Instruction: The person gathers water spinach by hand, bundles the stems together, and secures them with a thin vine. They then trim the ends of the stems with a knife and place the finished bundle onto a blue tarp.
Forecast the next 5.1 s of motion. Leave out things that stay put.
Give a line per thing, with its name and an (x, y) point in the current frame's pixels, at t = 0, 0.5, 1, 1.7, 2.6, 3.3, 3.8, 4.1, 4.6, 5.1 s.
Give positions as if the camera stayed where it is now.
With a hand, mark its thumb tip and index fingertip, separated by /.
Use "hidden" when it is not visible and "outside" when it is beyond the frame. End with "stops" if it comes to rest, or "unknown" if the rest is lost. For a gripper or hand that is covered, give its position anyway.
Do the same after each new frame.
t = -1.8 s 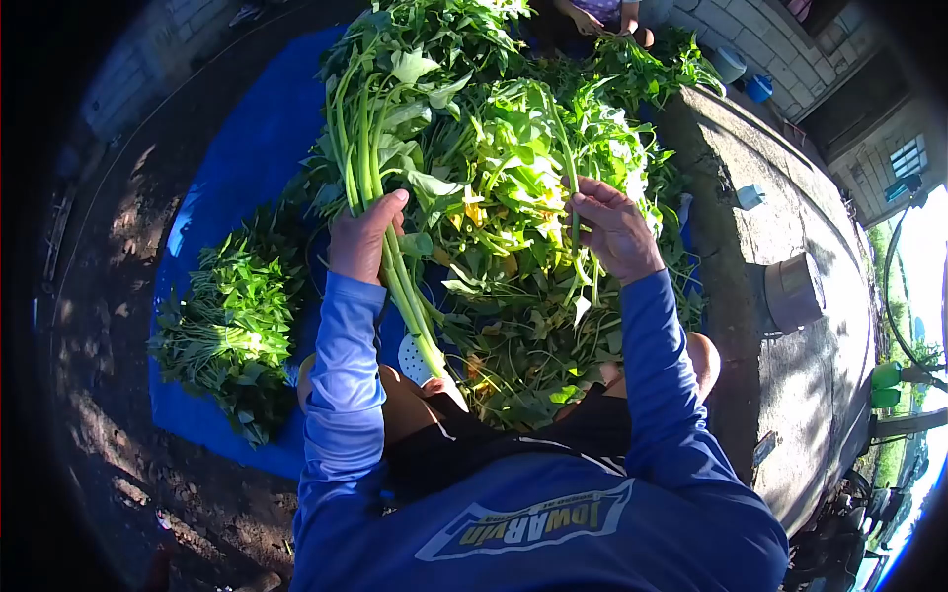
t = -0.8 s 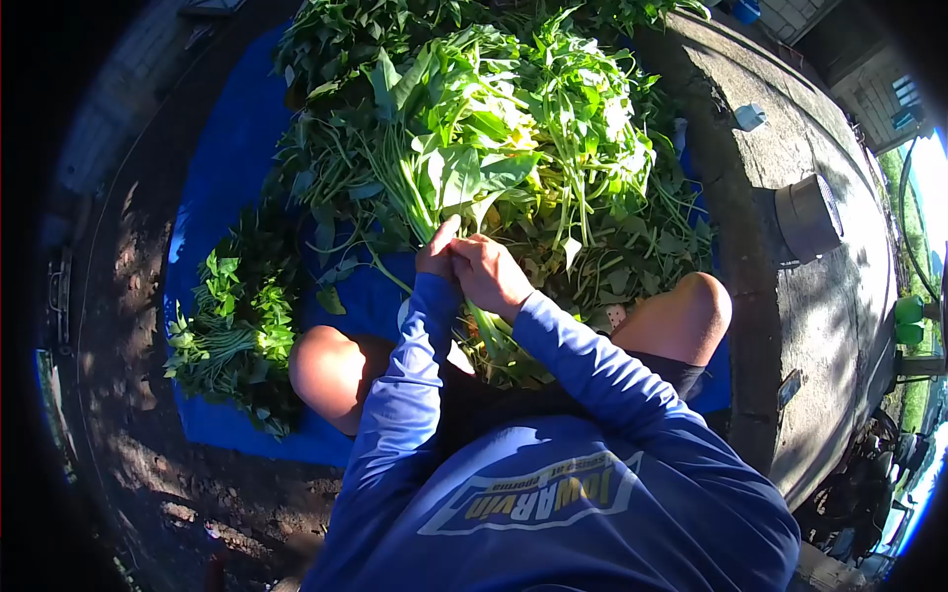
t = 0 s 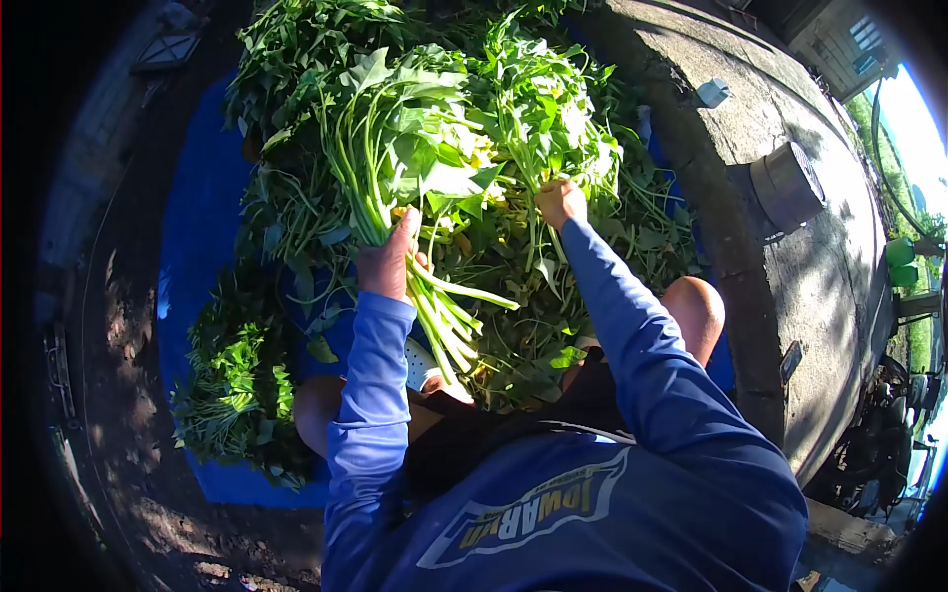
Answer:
bunch of water spinach: (382, 195) (385, 214) (405, 223) (391, 219) (401, 223) (390, 224) (381, 222) (375, 225) (360, 216) (363, 211)
water spinach stalk: (536, 151) (578, 82) (425, 210) hidden hidden hidden hidden hidden hidden hidden
water spinach stalk: hidden hidden hidden (521, 143) (429, 190) hidden hidden hidden hidden hidden
water spinach stalk: hidden hidden hidden hidden hidden hidden (533, 218) (533, 218) (540, 203) (525, 195)
left hand: (410, 213)/(407, 223) (419, 219)/(420, 241) (440, 229)/(438, 243) (429, 241)/(431, 263) (434, 242)/(444, 256) (419, 241)/(422, 249) (411, 231)/(410, 243) (406, 236)/(405, 242) (385, 233)/(386, 249) (397, 239)/(396, 244)
right hand: (539, 194)/(543, 192) (603, 131)/(609, 125) (448, 263)/(453, 250) (522, 171)/(525, 160) (463, 231)/(458, 210) (497, 244)/(492, 237) (485, 339)/(498, 334) (490, 338)/(497, 332) (523, 203)/(532, 195) (536, 187)/(537, 183)

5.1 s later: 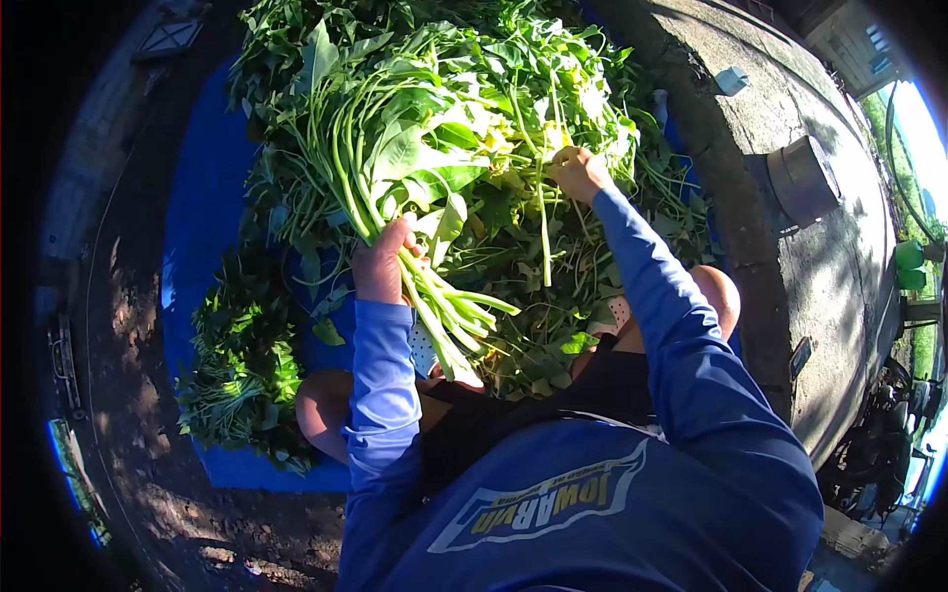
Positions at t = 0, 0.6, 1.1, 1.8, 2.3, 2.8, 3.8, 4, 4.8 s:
bunch of water spinach: (370, 192) (376, 185) (407, 193) (408, 199) (419, 189) (206, 252) (210, 232) stops
water spinach stalk: (541, 178) (561, 101) (430, 183) hidden hidden hidden hidden hidden hidden
loose clump of water spinach: hidden hidden hidden hidden hidden (384, 92) (383, 79) (378, 82) (421, 55)
left hand: (406, 222)/(405, 227) (419, 209)/(409, 210) (441, 217)/(443, 222) (437, 238)/(439, 227) (463, 238)/(452, 237) (238, 252)/(243, 258) (247, 238)/(251, 245) (246, 238)/(252, 247) (253, 240)/(259, 246)
right hand: (551, 169)/(552, 165) (557, 107)/(561, 103) (455, 215)/(459, 218) (497, 315)/(492, 303) (451, 215)/(449, 215) (397, 104)/(410, 63) (395, 113)/(421, 46) (384, 112)/(367, 59) (433, 94)/(442, 81)

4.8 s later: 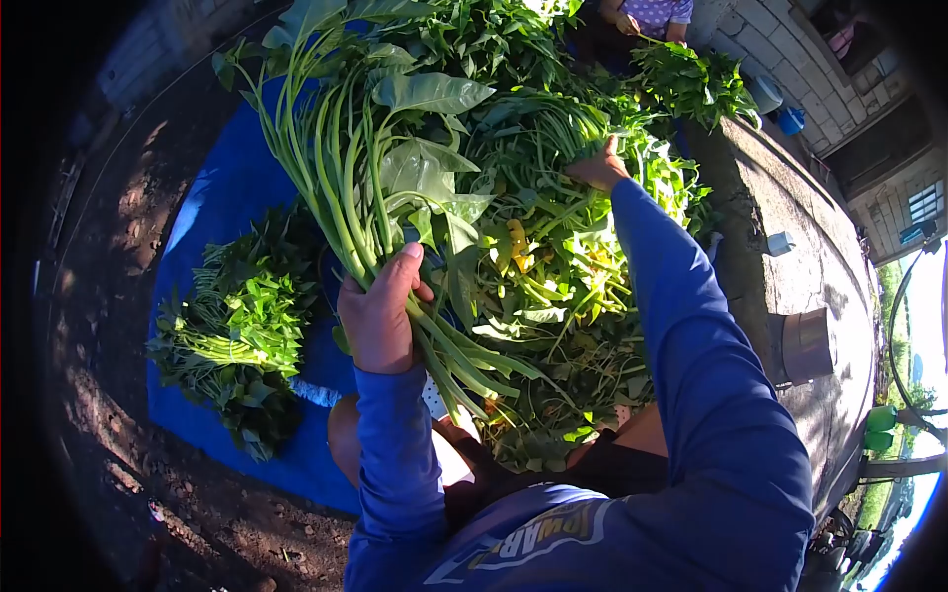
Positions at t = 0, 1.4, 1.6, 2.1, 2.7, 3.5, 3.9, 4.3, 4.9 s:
bunch of water spinach: (360, 207) (458, 236) (485, 251) (524, 229) (471, 240) (500, 253) (505, 261) (504, 261) (507, 270)
loose clump of water spinach: (563, 130) (605, 244) (618, 258) stops
long water spinach stalk with yellowed leaf: hidden hidden hidden (625, 268) (765, 241) (769, 252) (801, 263) (787, 262) (716, 228)
left hand: (409, 248)/(404, 255) (487, 271)/(477, 277) (512, 279)/(497, 283) (543, 275)/(526, 277) (501, 274)/(497, 279) (529, 289)/(523, 293) (534, 298)/(526, 307) (534, 303)/(526, 306) (537, 311)/(530, 315)
right hand: (561, 174)/(568, 163) (567, 330)/(622, 279) (646, 308)/(671, 287) (620, 290)/(625, 279) (758, 231)/(745, 235) (775, 274)/(758, 248) (813, 299)/(785, 272) (815, 295)/(790, 266) (721, 250)/(711, 222)

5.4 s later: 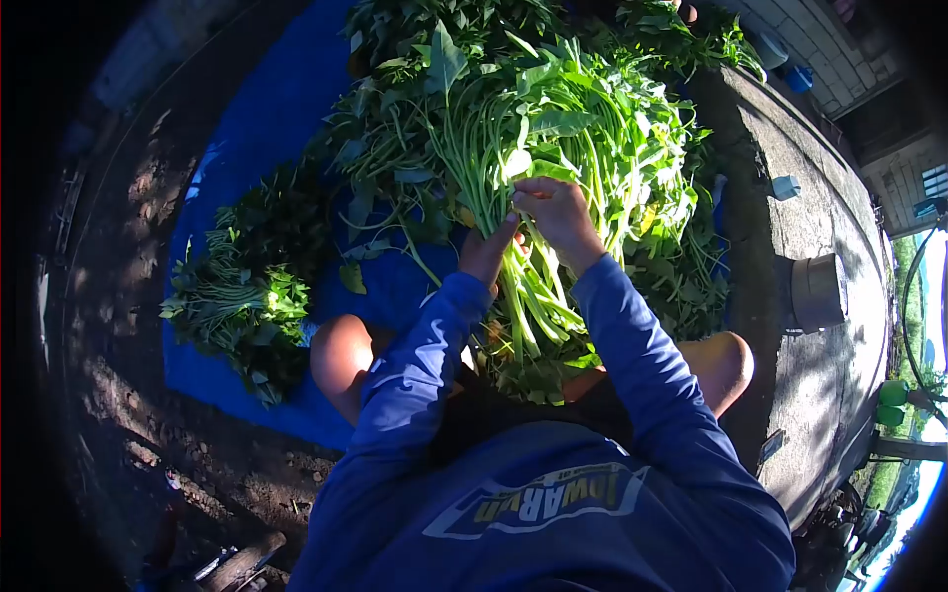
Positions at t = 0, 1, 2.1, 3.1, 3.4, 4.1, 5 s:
bunch of water spinach: (489, 185) (489, 184) (489, 173) (466, 153) (429, 143) (514, 162) (513, 171)
water spinach stalk: hidden hidden hidden (607, 199) (618, 181) (553, 160) hidden
left hand: (513, 216)/(513, 216) (508, 197)/(501, 206) (506, 187)/(498, 195) (480, 166)/(475, 178) (451, 164)/(448, 179) (536, 201)/(538, 217) (538, 214)/(532, 215)
right hand: (514, 198)/(515, 189) (568, 312)/(571, 302) (564, 344)/(559, 332) (610, 243)/(618, 230) (645, 227)/(631, 215) (572, 213)/(576, 194) (636, 186)/(653, 174)

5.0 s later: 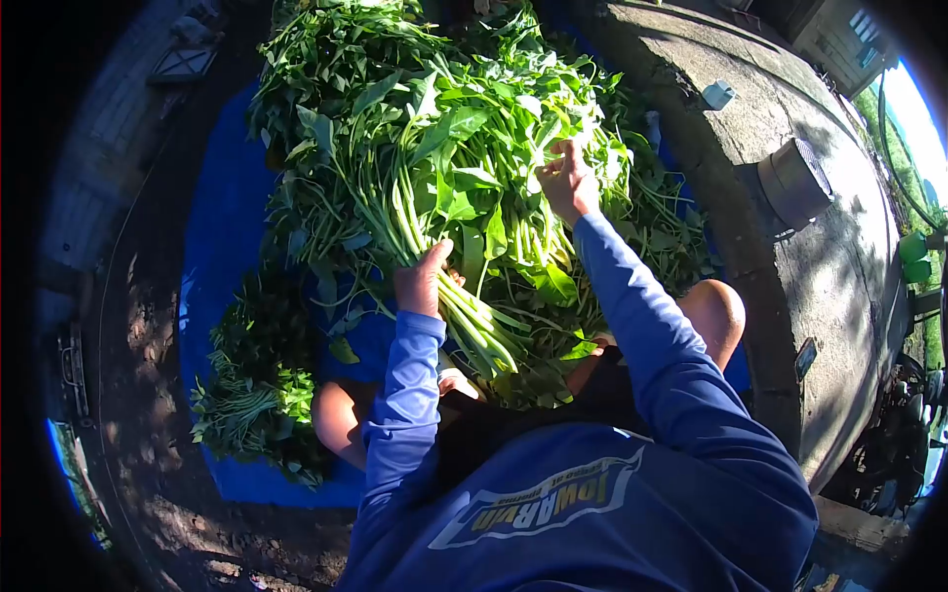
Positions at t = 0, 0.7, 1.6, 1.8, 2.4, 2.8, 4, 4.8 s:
bunch of water spinach: (407, 215) (410, 225) (363, 222) (378, 216) (387, 213) (403, 220) (368, 222) (388, 193)
loose clump of water spinach: (526, 163) (526, 163) (526, 163) (526, 163) (526, 163) (526, 163) (524, 169) (555, 151)
water spinach stalk: (551, 145) (531, 97) hidden hidden hidden hidden hidden hidden
water spinach stalk: hidden hidden (560, 162) (549, 155) (592, 65) (460, 124) hidden hidden
left hand: (445, 243)/(444, 245) (448, 251)/(449, 246) (393, 235)/(396, 250) (406, 232)/(406, 247) (425, 233)/(426, 245) (442, 233)/(448, 239) (401, 239)/(398, 244) (410, 210)/(408, 219)
right hand: (539, 169)/(552, 149) (548, 136)/(547, 108) (562, 178)/(560, 176) (544, 172)/(547, 170) (609, 76)/(594, 68) (474, 146)/(475, 132) (498, 197)/(544, 170) (569, 174)/(590, 153)

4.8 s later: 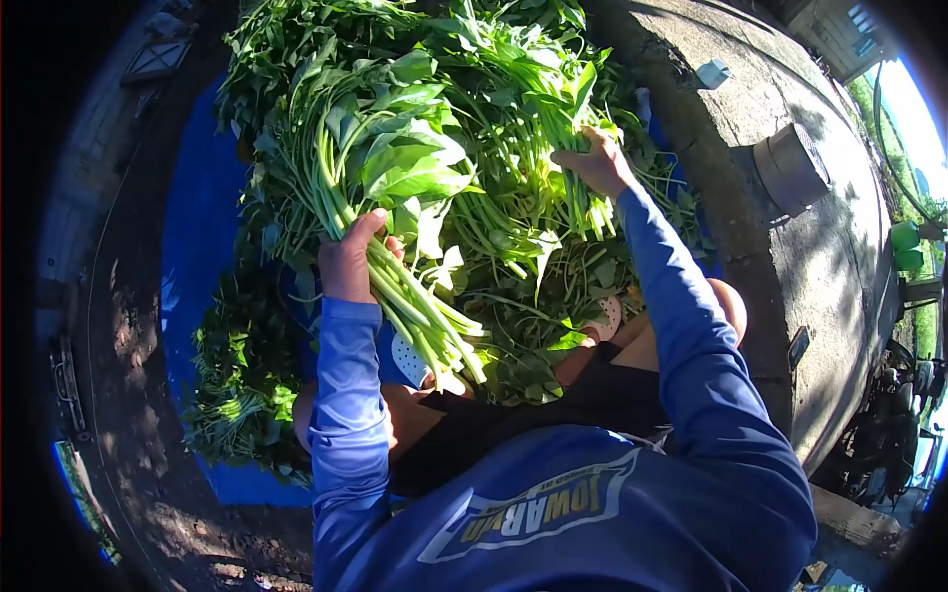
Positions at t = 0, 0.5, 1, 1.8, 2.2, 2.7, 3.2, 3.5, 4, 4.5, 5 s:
bunch of water spinach: (353, 192) (350, 198) (351, 200) (384, 210) (382, 217) (341, 198) (367, 206) (363, 211) (300, 202) (338, 192) (342, 196)
loose clump of water spinach: (541, 133) (502, 177) stops
water spinach stalk: hidden hidden (580, 102) (424, 203) hidden hidden hidden hidden hidden hidden hidden
water spinach stalk: hidden hidden hidden hidden hidden hidden hidden hidden hidden (530, 148) (591, 88)
left hand: (378, 210)/(377, 219) (376, 216)/(377, 220) (387, 222)/(382, 224) (422, 233)/(417, 228) (413, 235)/(407, 226) (358, 209)/(365, 207) (389, 223)/(399, 211) (385, 220)/(398, 212) (306, 204)/(317, 212) (358, 214)/(361, 216) (373, 220)/(370, 215)
right hand: (555, 159)/(579, 134) (529, 189)/(546, 174) (589, 118)/(588, 111) (461, 253)/(458, 237) (474, 296)/(471, 278) (540, 325)/(533, 307) (454, 294)/(439, 277) (472, 298)/(472, 286) (563, 370)/(556, 358) (529, 170)/(534, 154) (597, 92)/(582, 77)

